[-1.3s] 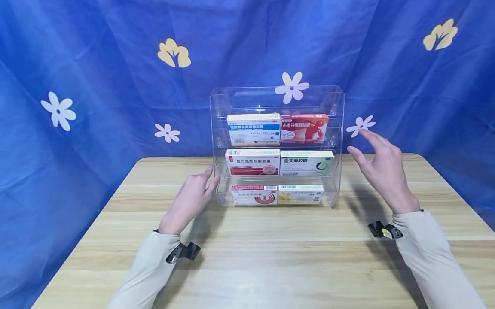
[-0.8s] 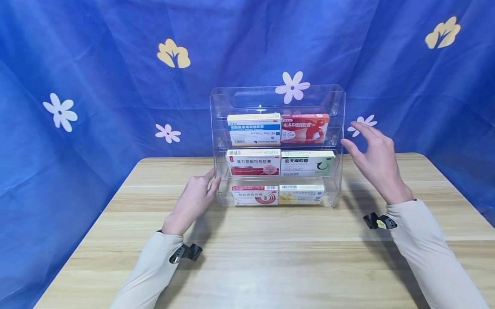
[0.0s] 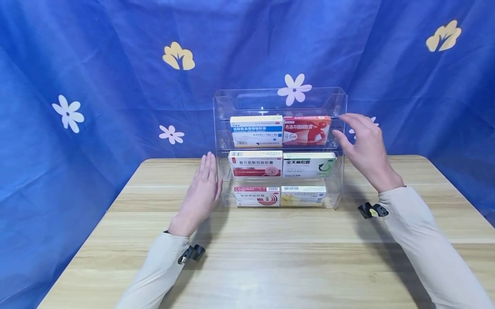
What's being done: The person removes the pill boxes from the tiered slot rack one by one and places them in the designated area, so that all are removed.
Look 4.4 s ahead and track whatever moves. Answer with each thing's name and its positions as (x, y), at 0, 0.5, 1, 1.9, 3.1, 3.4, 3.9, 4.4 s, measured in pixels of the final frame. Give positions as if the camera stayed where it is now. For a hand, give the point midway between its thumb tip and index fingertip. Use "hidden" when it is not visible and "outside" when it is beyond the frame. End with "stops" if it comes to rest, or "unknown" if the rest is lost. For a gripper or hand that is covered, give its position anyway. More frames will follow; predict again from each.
red ibuprofen pill box: (306, 131) (306, 131) (305, 132) (306, 132) (313, 119) (314, 117) (316, 118) (318, 127)
left hand: (204, 168) (215, 169) stops
right hand: (324, 123) (309, 119) (311, 122) (315, 120) (324, 106) (326, 103) (330, 103) (333, 113)

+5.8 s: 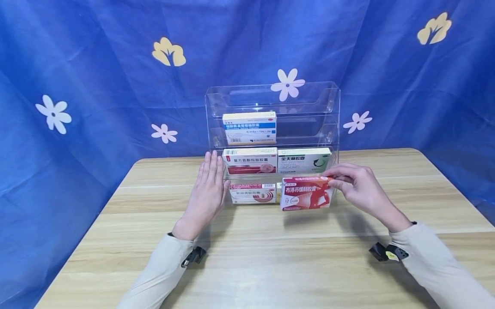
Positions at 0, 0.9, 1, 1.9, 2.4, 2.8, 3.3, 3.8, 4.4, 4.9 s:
red ibuprofen pill box: (307, 194) (305, 209) (304, 210) (305, 215) (301, 215) stops
right hand: (314, 179) (310, 194) (310, 195) (310, 201) (302, 212) (300, 222) (301, 207) (287, 148) (269, 124) (262, 117)

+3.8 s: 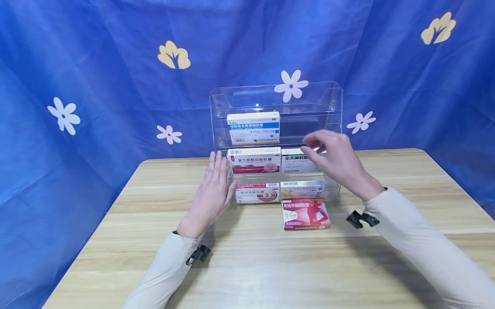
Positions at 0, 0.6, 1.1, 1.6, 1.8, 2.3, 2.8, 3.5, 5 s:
white and blue pill box: (254, 127) (254, 127) (254, 127) (248, 128) (247, 129) (244, 128) (245, 113) (257, 153) (258, 213)
right hand: (290, 147) (273, 124) (265, 117) (259, 120) (257, 123) (253, 119) (258, 105) (273, 142) (264, 200)

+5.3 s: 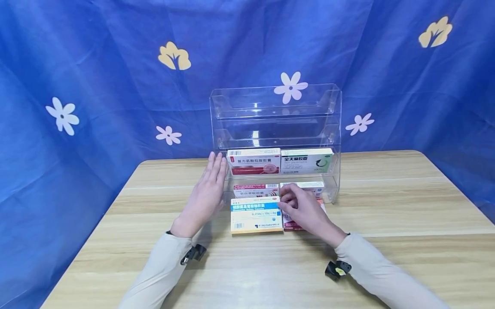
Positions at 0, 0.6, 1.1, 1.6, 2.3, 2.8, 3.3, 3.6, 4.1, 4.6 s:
left hand: (209, 178) (210, 178) (210, 177) (209, 176) (215, 170) (215, 171) (215, 171) (219, 172) stops
right hand: (265, 200) (254, 231) (260, 233) (261, 216) (314, 149) stops

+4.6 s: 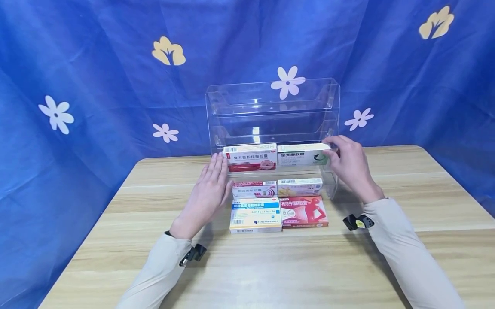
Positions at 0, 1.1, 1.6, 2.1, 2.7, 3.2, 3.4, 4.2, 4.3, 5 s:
white and green pill box: (304, 155) (310, 150) (311, 175) (311, 204) (311, 226) (315, 240) stops
right hand: (312, 146) (325, 143) (324, 165) (320, 189) (318, 209) (319, 222) (319, 225) stops

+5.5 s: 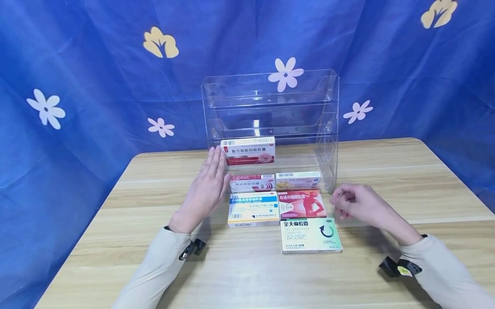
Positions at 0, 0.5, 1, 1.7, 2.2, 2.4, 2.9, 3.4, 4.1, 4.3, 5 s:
white pill box with red stripe: (248, 151) (248, 151) (248, 151) (248, 151) (248, 151) (248, 151) (248, 152) (249, 148) (258, 150) (261, 168) (251, 223)
right hand: (321, 203) (304, 184) (289, 166) (271, 149) (262, 144) (261, 143) (259, 144) (261, 141) (275, 145) (278, 162) (267, 214)

